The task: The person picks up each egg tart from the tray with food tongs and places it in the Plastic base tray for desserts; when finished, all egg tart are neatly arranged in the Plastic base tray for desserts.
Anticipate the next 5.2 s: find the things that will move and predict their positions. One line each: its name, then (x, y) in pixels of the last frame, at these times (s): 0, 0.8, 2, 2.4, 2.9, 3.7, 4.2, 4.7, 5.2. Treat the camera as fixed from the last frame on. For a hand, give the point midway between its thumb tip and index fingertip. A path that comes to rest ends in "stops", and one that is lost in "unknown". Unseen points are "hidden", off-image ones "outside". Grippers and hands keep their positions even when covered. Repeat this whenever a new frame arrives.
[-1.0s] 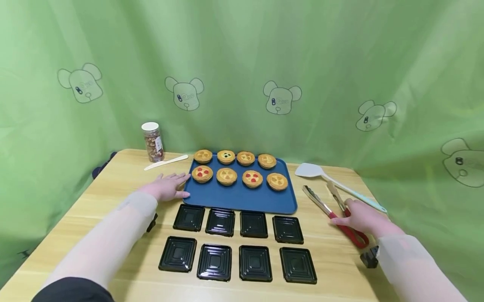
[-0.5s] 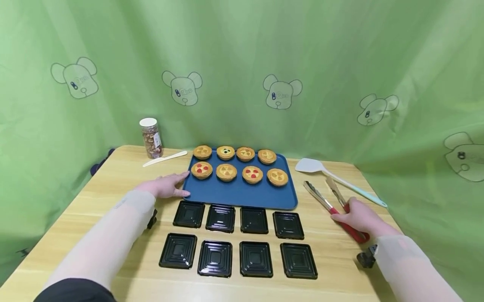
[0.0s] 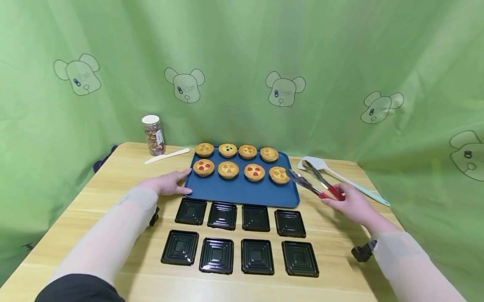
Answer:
red-handled metal tongs: (319, 183) (301, 189) (327, 222) (324, 232) (325, 232) (303, 180) (278, 177) (277, 178) (280, 175)
egg tart with orange fruit pieces: (279, 174) (279, 174) (293, 208) (292, 220) stops
right hand: (336, 195) (317, 192) (345, 225) (343, 236) (343, 235) (321, 185) (297, 180) (294, 182) (297, 179)

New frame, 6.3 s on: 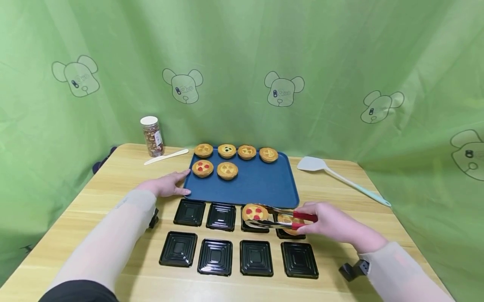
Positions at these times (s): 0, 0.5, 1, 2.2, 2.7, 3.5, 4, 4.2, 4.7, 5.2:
red-handled metal tongs: (284, 219) (284, 218) (288, 214) (250, 174) (249, 175) (252, 183) (252, 211) (250, 213) (250, 211) (247, 188)
egg tart with orange fruit pieces: (228, 170) (228, 170) (228, 170) (228, 170) (228, 170) (224, 178) (222, 211) stops
right hand: (305, 220) (304, 219) (308, 215) (267, 176) (266, 177) (273, 184) (272, 209) (271, 211) (271, 210) (268, 187)

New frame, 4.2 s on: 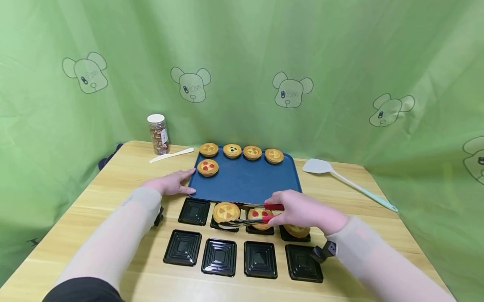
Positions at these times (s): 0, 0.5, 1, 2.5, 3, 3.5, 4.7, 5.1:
red-handled metal tongs: (256, 214) (255, 213) (253, 189) (228, 171) (231, 173) (223, 198) (223, 198) (219, 203)
egg tart with red berries: (208, 168) (208, 168) (208, 168) (209, 166) (207, 166) (195, 196) (192, 209) (192, 209)
right hand: (277, 213) (277, 212) (274, 189) (247, 172) (250, 174) (245, 197) (243, 199) (239, 202)

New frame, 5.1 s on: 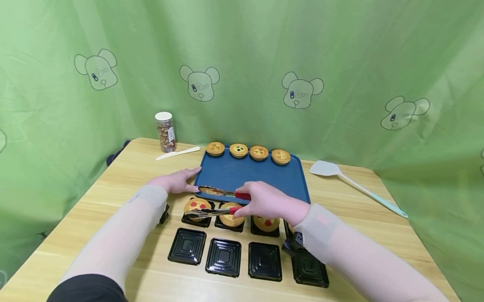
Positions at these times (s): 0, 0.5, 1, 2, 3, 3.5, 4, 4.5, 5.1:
red-handled metal tongs: (225, 203) (224, 209) (225, 207) (235, 151) (228, 154) (234, 148) (239, 185) (231, 237) (224, 245)
egg tart with orange fruit pieces: (216, 148) (216, 148) (216, 148) (216, 148) (214, 149) (213, 138) (204, 178) (193, 235) (189, 243)
right hand: (245, 203) (244, 209) (246, 205) (251, 158) (243, 162) (251, 151) (259, 187) (249, 235) (244, 244)

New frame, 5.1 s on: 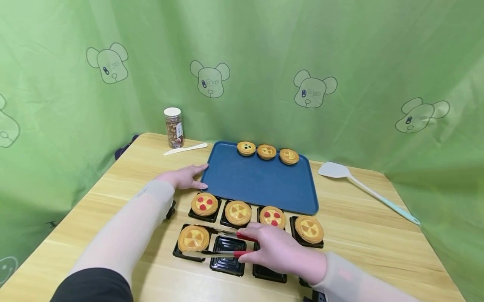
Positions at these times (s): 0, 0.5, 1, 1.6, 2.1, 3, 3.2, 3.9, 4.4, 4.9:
red-handled metal tongs: (229, 244) (228, 247) (231, 237) (262, 154) (263, 151) (260, 152) (259, 152) (253, 154) (266, 192) (270, 248)
egg tart with blueberries: (247, 148) (247, 148) (247, 148) (247, 148) (247, 148) (246, 148) (245, 148) (234, 149) (233, 185) (232, 241)
right hand: (250, 244) (248, 245) (252, 237) (280, 159) (279, 158) (273, 159) (273, 158) (271, 158) (286, 196) (289, 248)

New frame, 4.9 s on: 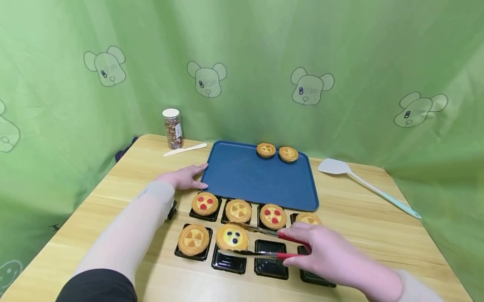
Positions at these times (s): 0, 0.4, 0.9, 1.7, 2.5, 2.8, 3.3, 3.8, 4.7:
red-handled metal tongs: (270, 245) (268, 252) (267, 255) (268, 258) (280, 232) (303, 164) (291, 150) (281, 155) (280, 150)
egg tart with blueberries: (232, 239) (232, 247) (232, 251) (233, 252) (234, 247) stops
right hand: (290, 244) (287, 253) (286, 256) (289, 258) (299, 232) (322, 169) (307, 153) (295, 162) (295, 153)

